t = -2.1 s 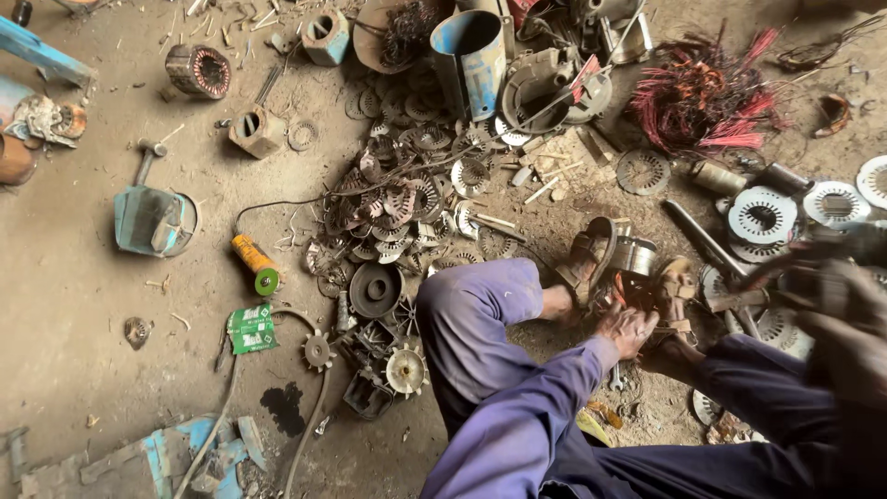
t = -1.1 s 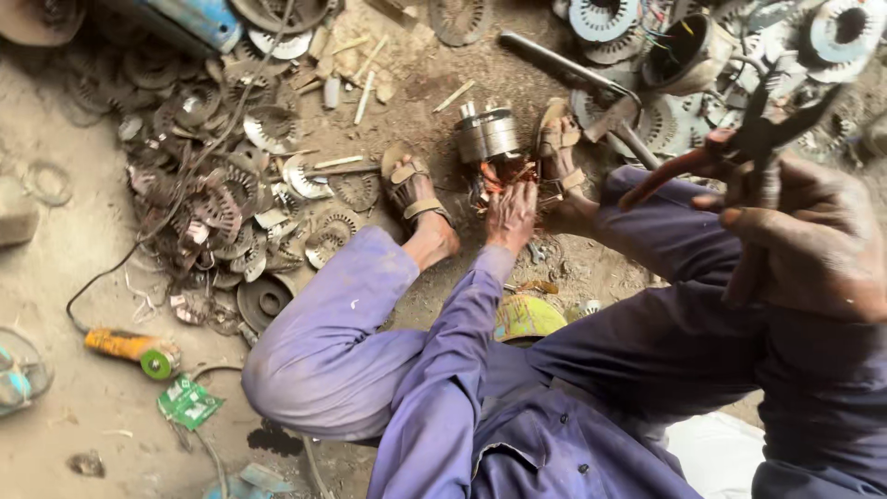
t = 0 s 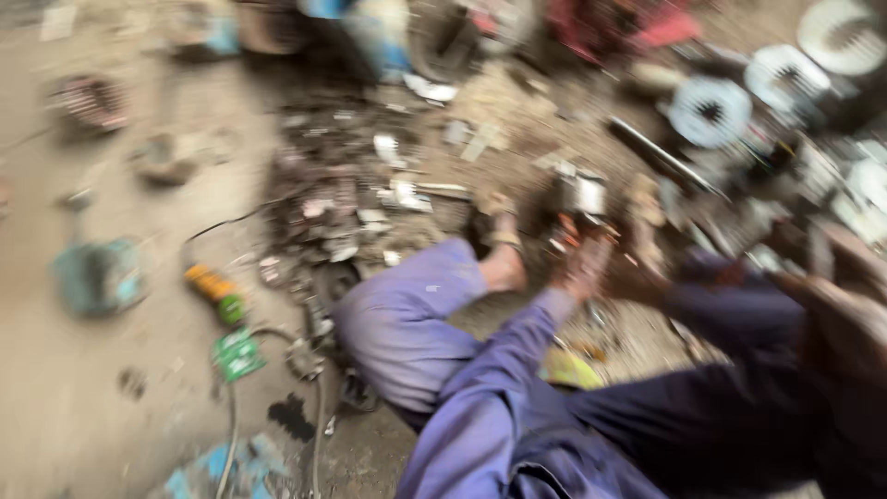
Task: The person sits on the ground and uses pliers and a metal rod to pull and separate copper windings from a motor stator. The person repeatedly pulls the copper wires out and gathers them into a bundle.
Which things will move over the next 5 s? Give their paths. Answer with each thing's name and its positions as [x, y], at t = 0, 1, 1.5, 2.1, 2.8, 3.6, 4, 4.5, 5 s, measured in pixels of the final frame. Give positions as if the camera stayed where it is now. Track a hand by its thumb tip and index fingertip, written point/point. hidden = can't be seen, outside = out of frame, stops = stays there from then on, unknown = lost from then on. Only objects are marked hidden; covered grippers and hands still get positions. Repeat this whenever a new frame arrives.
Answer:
red-handled pliers: [790, 266] [805, 237] outside outside [862, 252] [875, 247] [852, 248] [843, 248] [827, 248]
motor stator with copper windings: [582, 197] [569, 194] [571, 199] [595, 187] [593, 198] [598, 192] [619, 168] [610, 181] [609, 182]
left hand: [603, 285]/[610, 227] [597, 249]/[610, 211] [573, 266]/[598, 233] [571, 160]/[576, 155] [535, 212]/[544, 210] [575, 197]/[599, 168] [605, 170]/[591, 138] [605, 236]/[589, 222] [604, 218]/[595, 217]
right hand: [772, 283]/[784, 253] [787, 249]/[806, 213] outside outside [840, 293]/[832, 236] [843, 296]/[831, 266] [818, 295]/[805, 267] [817, 290]/[804, 255] [799, 298]/[790, 261]

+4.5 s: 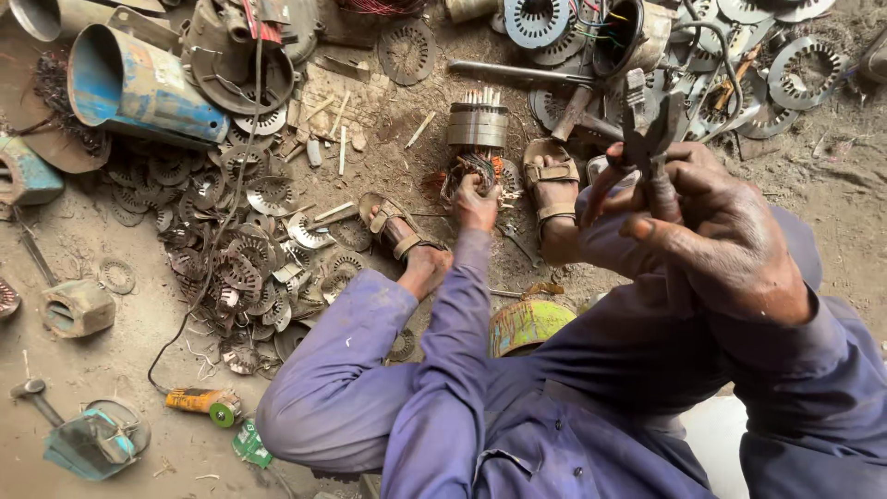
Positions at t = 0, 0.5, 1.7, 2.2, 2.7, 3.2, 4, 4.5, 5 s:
red-handled pliers: [649, 173] [634, 179] [467, 114] [570, 141] [568, 139] [589, 125] [500, 203] [488, 183] [480, 183]
motor stator with copper windings: [478, 128] [475, 133] [455, 131] stops
left hand: [500, 185]/[480, 178] [487, 171]/[480, 173] [483, 252]/[479, 240] [474, 178]/[431, 157] [445, 155]/[431, 161] [436, 175]/[416, 165] [457, 196]/[442, 184] [435, 194]/[417, 187] [427, 195]/[409, 189]
right hand: [639, 230]/[621, 191] [630, 242]/[611, 203] [488, 151]/[469, 122] [586, 201]/[571, 169] [579, 193]/[582, 173] [606, 226]/[560, 102] [499, 223]/[497, 210] [479, 205]/[479, 181] [477, 209]/[476, 185]

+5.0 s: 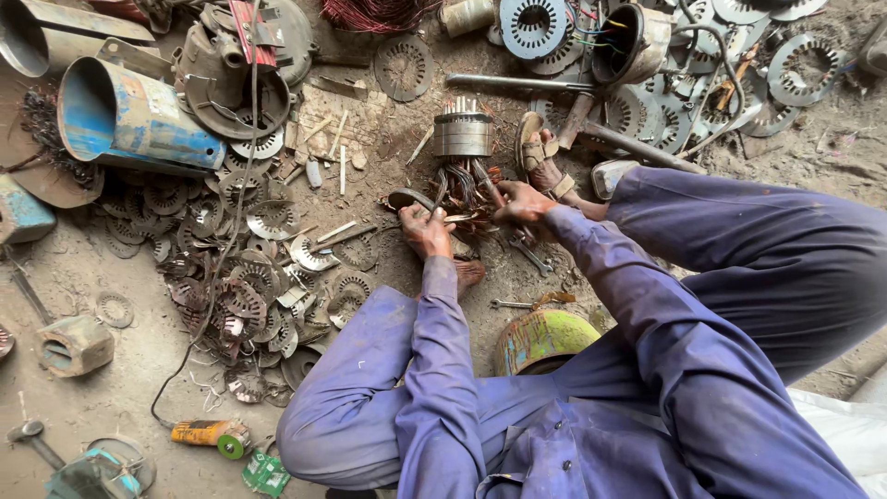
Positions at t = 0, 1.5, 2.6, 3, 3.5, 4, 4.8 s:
red-handled pliers: [493, 193] [480, 186] [506, 209] [507, 212] [505, 211] [514, 218] [506, 215]
motor stator with copper windings: [462, 137] [451, 135] [471, 172] [472, 170] [467, 167] stops
left hand: [438, 208]/[420, 202] [461, 197]/[434, 181] [506, 199]/[453, 181] [461, 211]/[455, 213] [472, 209]/[465, 214] [562, 235]/[555, 238] [532, 207]/[541, 204]
right hand: [493, 219]/[488, 195] [471, 211]/[492, 194] [498, 216]/[517, 217] [499, 211]/[521, 205] [499, 226]/[514, 219] [506, 233]/[518, 227] [492, 216]/[500, 210]

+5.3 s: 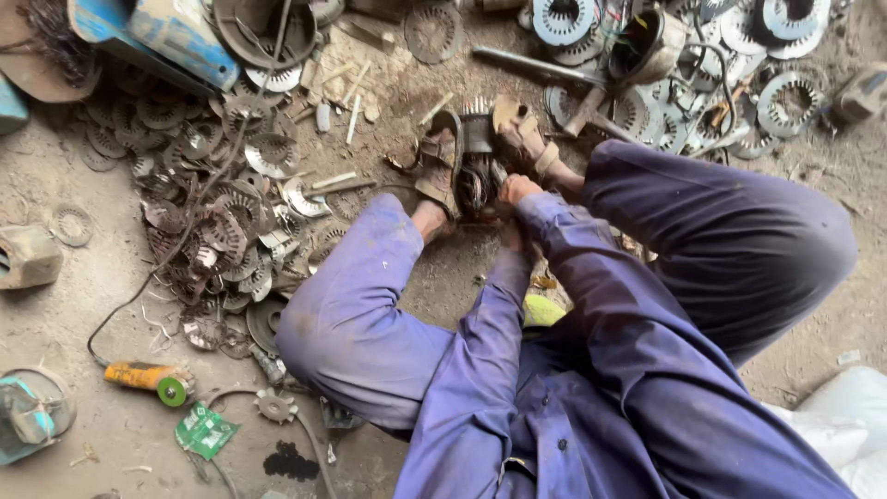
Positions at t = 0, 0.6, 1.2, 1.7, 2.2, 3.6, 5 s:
left hand: [533, 189]/[543, 186] [535, 190]/[549, 186] [529, 172]/[544, 163] [531, 164]/[548, 152] [513, 164]/[531, 144] [512, 165]/[533, 163] [530, 181]/[544, 170]
right hand: [495, 211]/[503, 210] [503, 189]/[510, 188] [493, 192]/[502, 187] [491, 171]/[495, 170] [490, 175]/[489, 178] [482, 166]/[484, 171] [494, 198]/[504, 194]

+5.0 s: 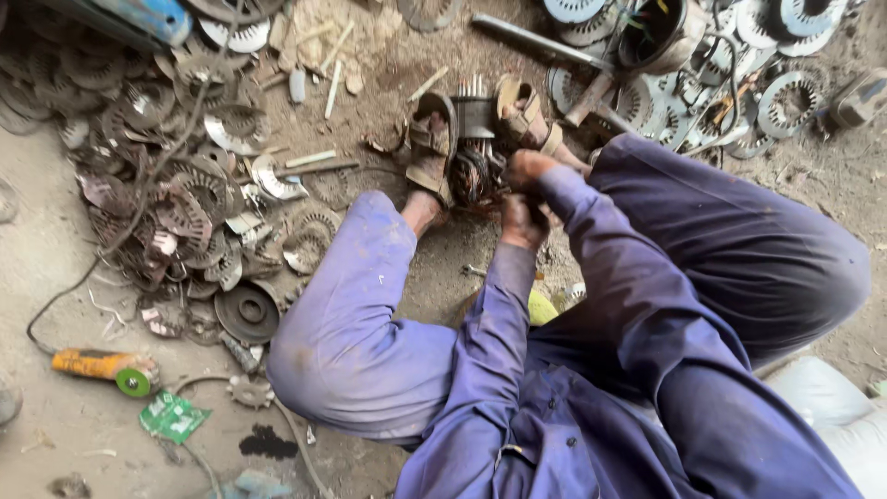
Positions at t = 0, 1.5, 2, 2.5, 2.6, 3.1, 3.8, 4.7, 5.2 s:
red-handled pliers: [510, 180] [552, 200] [549, 216] [326, 208] [260, 183] [275, 104] [312, 88] [331, 103] [305, 105]
bundle of orange copper wire: hidden [545, 143] [538, 136] [520, 130] [517, 129] [562, 129] [556, 117] outside outside
left hand: [528, 172]/[543, 160] [570, 218]/[578, 220] [569, 248]/[557, 223] [372, 280]/[342, 181] [318, 278]/[271, 163] [311, 166]/[275, 84] [352, 154]/[329, 94] [366, 153]/[341, 95] [343, 165]/[331, 101]
right hand: [489, 189]/[500, 185] [538, 204]/[559, 198] [581, 145]/[577, 151] [485, 178]/[500, 155] [489, 181]/[497, 169] [523, 161]/[521, 161] [533, 152]/[531, 144] [671, 31]/[655, 31] outside

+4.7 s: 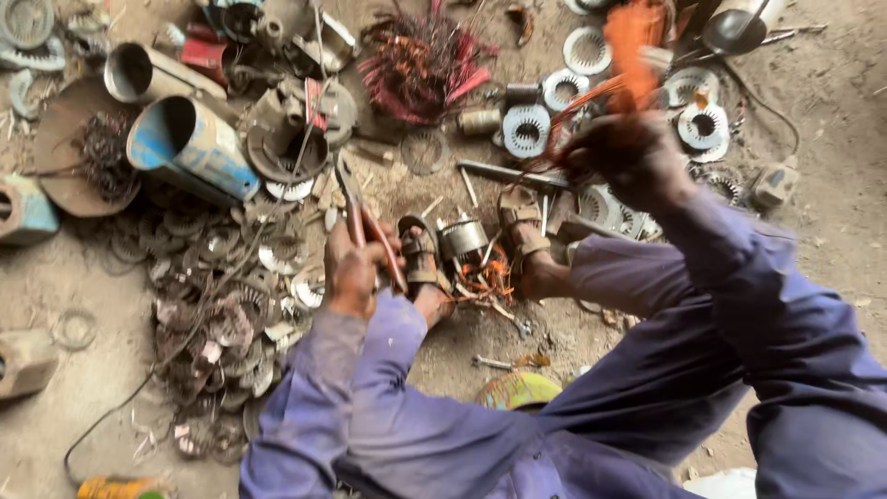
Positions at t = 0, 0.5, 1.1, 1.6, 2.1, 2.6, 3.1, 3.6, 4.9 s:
red-handled pliers: [360, 219] [344, 220] [321, 222] [318, 218] [352, 227] [334, 214] [313, 236] [393, 242] [465, 257]
motor stator with copper windings: [463, 240] [463, 240] [463, 240] [461, 240] [444, 242] [445, 237] [475, 202] [473, 205] [476, 209]
bundle of orange copper wire: [631, 62] [502, 33] [405, 63] [405, 63] [405, 63] [405, 63] [405, 63] [405, 63] hidden
left hand: [384, 250]/[367, 214] [368, 256]/[361, 217] [347, 259]/[333, 218] [347, 255]/[334, 211] [366, 231]/[347, 202] [357, 227]/[344, 213] [336, 265]/[328, 233] [403, 268]/[398, 238] [471, 265]/[476, 259]
right hand: [573, 155]/[563, 155] [516, 58]/[519, 73] [483, 168]/[477, 151] [477, 283]/[489, 263] [452, 250]/[424, 225] [447, 233]/[448, 230] [491, 212]/[493, 178] [491, 211]/[490, 178] [463, 257]/[478, 267]

